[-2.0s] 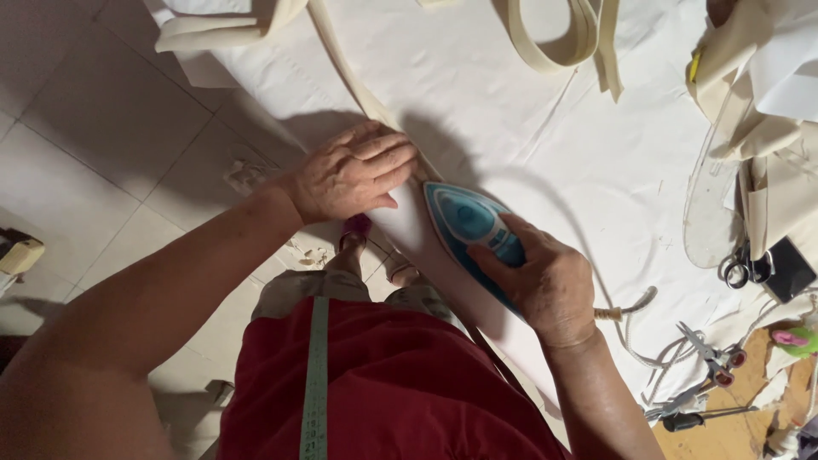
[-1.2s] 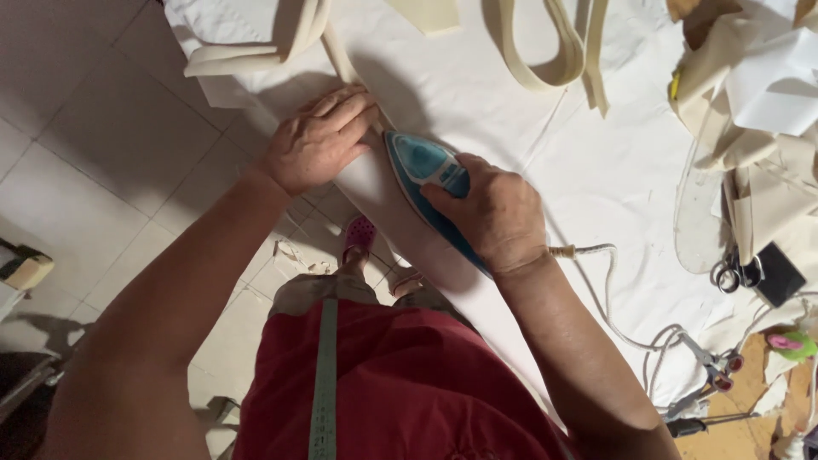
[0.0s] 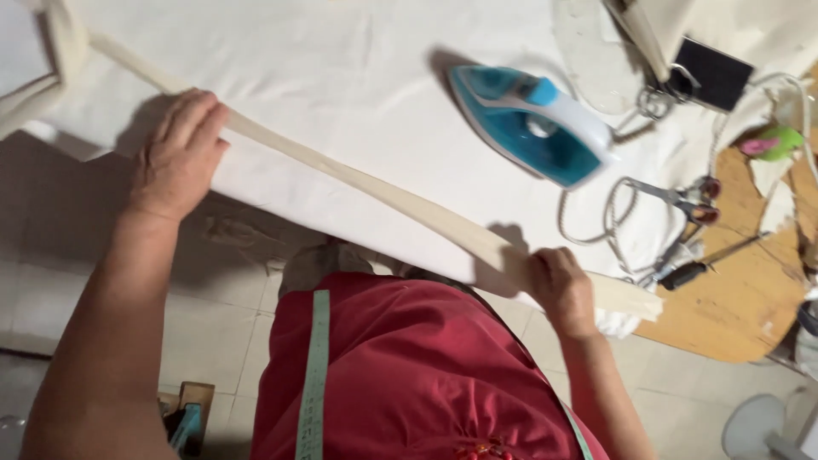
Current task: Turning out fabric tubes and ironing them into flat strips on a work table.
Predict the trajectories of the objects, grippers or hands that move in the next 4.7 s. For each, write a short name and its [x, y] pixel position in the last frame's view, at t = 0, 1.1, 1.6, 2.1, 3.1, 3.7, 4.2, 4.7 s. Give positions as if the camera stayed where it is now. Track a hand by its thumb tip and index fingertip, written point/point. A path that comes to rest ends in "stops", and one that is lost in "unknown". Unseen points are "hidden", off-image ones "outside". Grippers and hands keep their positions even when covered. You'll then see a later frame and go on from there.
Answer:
blue and white steam iron: [533, 125] [525, 128] [586, 299] [561, 282] [523, 256] [497, 239] [475, 228] [453, 217]
long cream fabric strip: [256, 132] [414, 194] [417, 194] [413, 193] [398, 193] [376, 180] [349, 158] [315, 130]
left hand: [230, 144]/[233, 111] [473, 247]/[481, 226] [471, 246]/[480, 226] [468, 245]/[476, 228] [448, 236]/[455, 229] [355, 185]/[355, 171] unknown
right hand: [535, 265]/[537, 259] [512, 110]/[546, 64] [588, 304]/[605, 273] [566, 293]/[578, 257] [521, 270]/[534, 230] [487, 250]/[496, 207] [466, 239]/[476, 194] [444, 227]/[455, 182]

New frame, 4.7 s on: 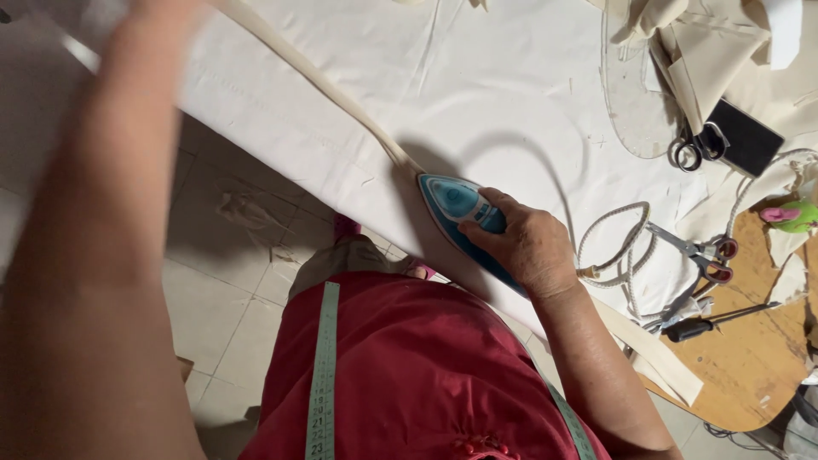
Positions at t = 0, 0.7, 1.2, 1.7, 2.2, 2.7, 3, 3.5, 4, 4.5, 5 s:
blue and white steam iron: [474, 230] [484, 245] [466, 237] [514, 267] [504, 248] [514, 271] [500, 253] [472, 234] [444, 213] [432, 205] [410, 185]
long cream fabric strip: [366, 120] [389, 155] [398, 161] [397, 172] [390, 173] [388, 171] [390, 176] [359, 144] [362, 145] [357, 144] [343, 125]
left hand: [345, 88]/[343, 55] [395, 158]/[385, 141] [395, 160]/[390, 154] [395, 168]/[385, 164] [392, 165]/[382, 164] [426, 229]/[432, 207] [422, 228]/[424, 214] [385, 188]/[393, 171] [363, 140]/[357, 123] [355, 144]/[340, 129] [337, 125]/[334, 117]
right hand: [469, 233]/[486, 194] [474, 244]/[493, 212] [457, 247]/[475, 206] [513, 284]/[528, 242] [496, 253]/[515, 215] [509, 284]/[521, 243] [498, 265]/[510, 222] [467, 244]/[478, 202] [434, 218]/[449, 175] [423, 209]/[440, 167] [398, 188]/[416, 147]

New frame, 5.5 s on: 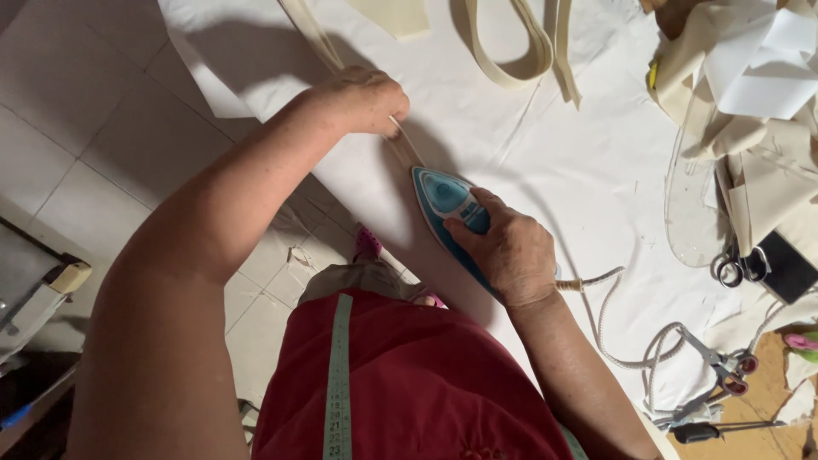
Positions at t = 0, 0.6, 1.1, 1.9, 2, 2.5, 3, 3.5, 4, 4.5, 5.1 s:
blue and white steam iron: [460, 225] [421, 176] [398, 134] [370, 93] [366, 88] [354, 67] [340, 42] [329, 23] [362, 83] [347, 56] [321, 33]
long cream fabric strip: [404, 151] [364, 99] [337, 53] [304, 3] [304, 3] outside [383, 147] [382, 141] [407, 185] [388, 160] [378, 145]
left hand: [391, 137]/[392, 127] [341, 55]/[345, 50] outside outside outside outside outside outside outside outside outside
right hand: [451, 224]/[477, 191] [409, 169]/[440, 140] [381, 115]/[417, 95] [348, 72]/[384, 50] [344, 66]/[380, 46] [329, 39]/[370, 21] [313, 12]/outside outside [336, 46]/[384, 33] [316, 27]/[367, 12] outside

